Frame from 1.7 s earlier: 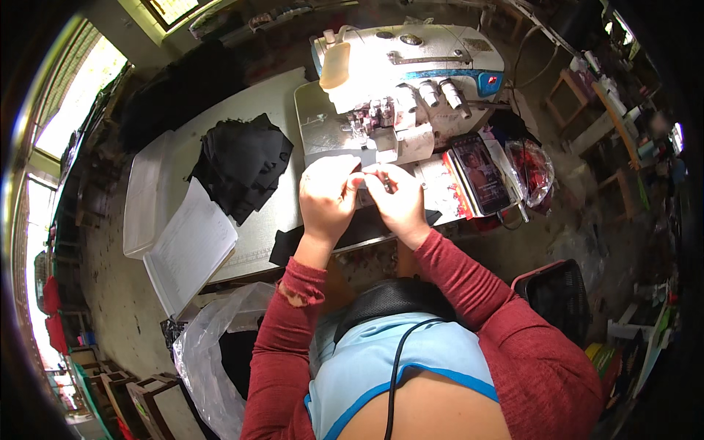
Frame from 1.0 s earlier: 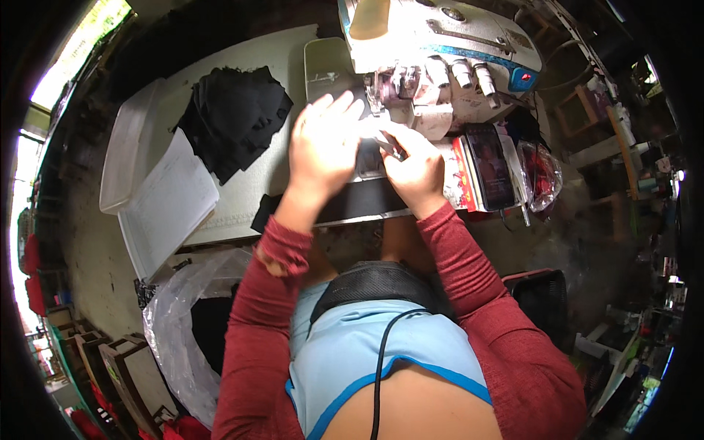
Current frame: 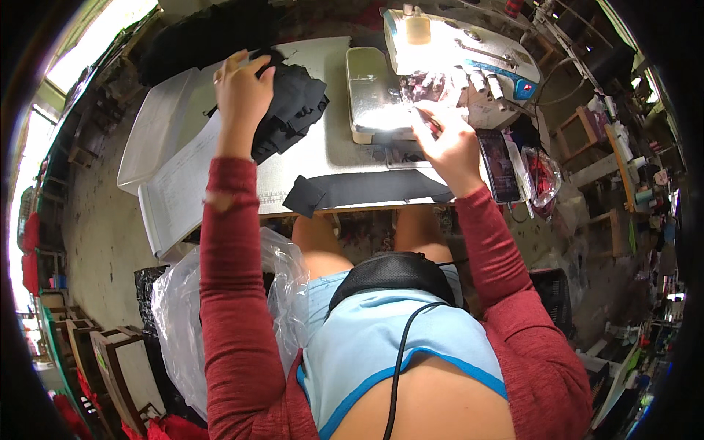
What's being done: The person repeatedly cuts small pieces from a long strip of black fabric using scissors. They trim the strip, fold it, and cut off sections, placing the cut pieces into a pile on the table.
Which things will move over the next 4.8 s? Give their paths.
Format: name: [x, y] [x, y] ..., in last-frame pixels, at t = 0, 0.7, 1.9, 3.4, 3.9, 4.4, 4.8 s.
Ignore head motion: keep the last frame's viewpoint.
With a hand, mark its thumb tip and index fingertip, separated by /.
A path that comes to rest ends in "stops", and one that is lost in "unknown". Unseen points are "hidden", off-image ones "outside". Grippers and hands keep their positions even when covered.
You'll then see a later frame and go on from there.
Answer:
green thread snips: [429, 123] [455, 177] [469, 150] [451, 156] [441, 156] [406, 155] [402, 140]
black fabric strip: [368, 188] [352, 187] [380, 183] [398, 184] [379, 185] [359, 181] [382, 129]
left hand: [271, 69]/[268, 62] [256, 183]/[250, 177] [301, 176]/[313, 165] [375, 171]/[373, 156] [366, 170]/[362, 159] [342, 144]/[336, 141] [386, 109]/[381, 102]
right hand: [417, 124]/[424, 108] [451, 186]/[454, 173] [452, 159]/[452, 160] [411, 159]/[416, 160] [398, 165]/[404, 163] [375, 149]/[385, 143] [385, 135]/[389, 128]

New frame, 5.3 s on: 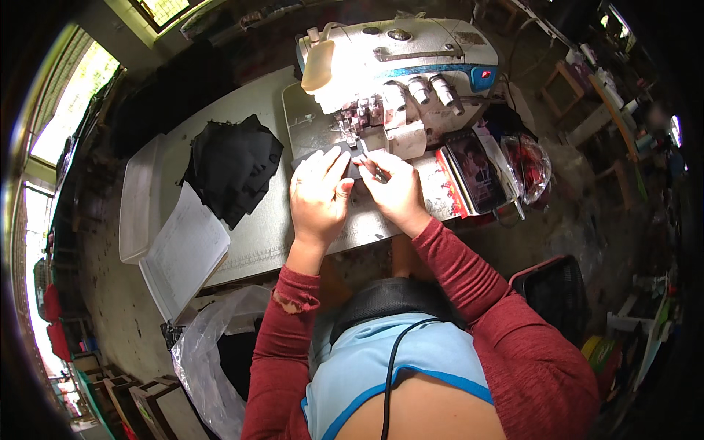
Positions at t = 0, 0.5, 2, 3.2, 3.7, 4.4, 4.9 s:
green thread snips: [377, 172] [380, 177] [365, 193] [388, 210] [416, 200] stops
black fabric strip: [352, 165] [352, 185] [226, 174] hidden hidden hidden hidden
pile of black fabric pieces: [232, 165] [232, 165] [232, 165] [240, 154] [252, 165] [244, 174] [228, 148]
left hand: [355, 180]/[344, 158] [338, 159]/[339, 137] [204, 171]/[206, 151] [256, 168]/[214, 134] [268, 168]/[232, 138] [218, 159]/[223, 165] [202, 137]/[206, 142]
right hand: [362, 169]/[362, 161] [371, 182]/[366, 155] [358, 201]/[359, 180] [380, 218]/[382, 198] [289, 206]/[281, 177] [229, 143]/[248, 147] [209, 120]/[231, 118]

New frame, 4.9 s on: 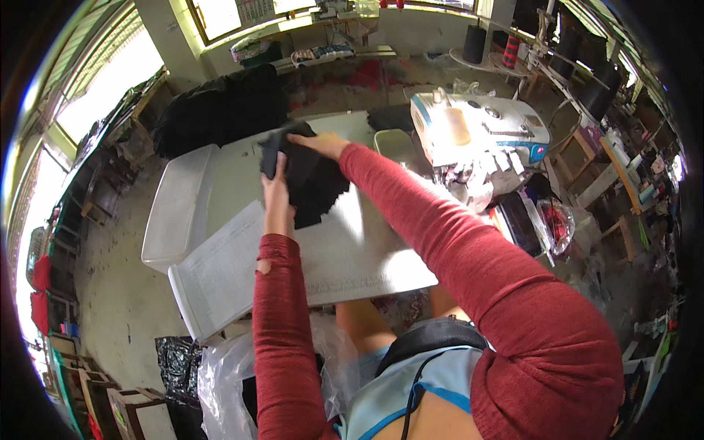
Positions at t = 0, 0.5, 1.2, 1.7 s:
pile of black fabric pieces: [305, 176] [302, 197] [609, 312] [624, 357]
left hand: [285, 157]/[276, 164] [277, 173]/[270, 170] [631, 277]/[609, 216] [616, 374]/[616, 332]
right hand: [292, 142]/[305, 147] [288, 154]/[296, 173] [646, 272]/[650, 216] [638, 356]/[642, 347]

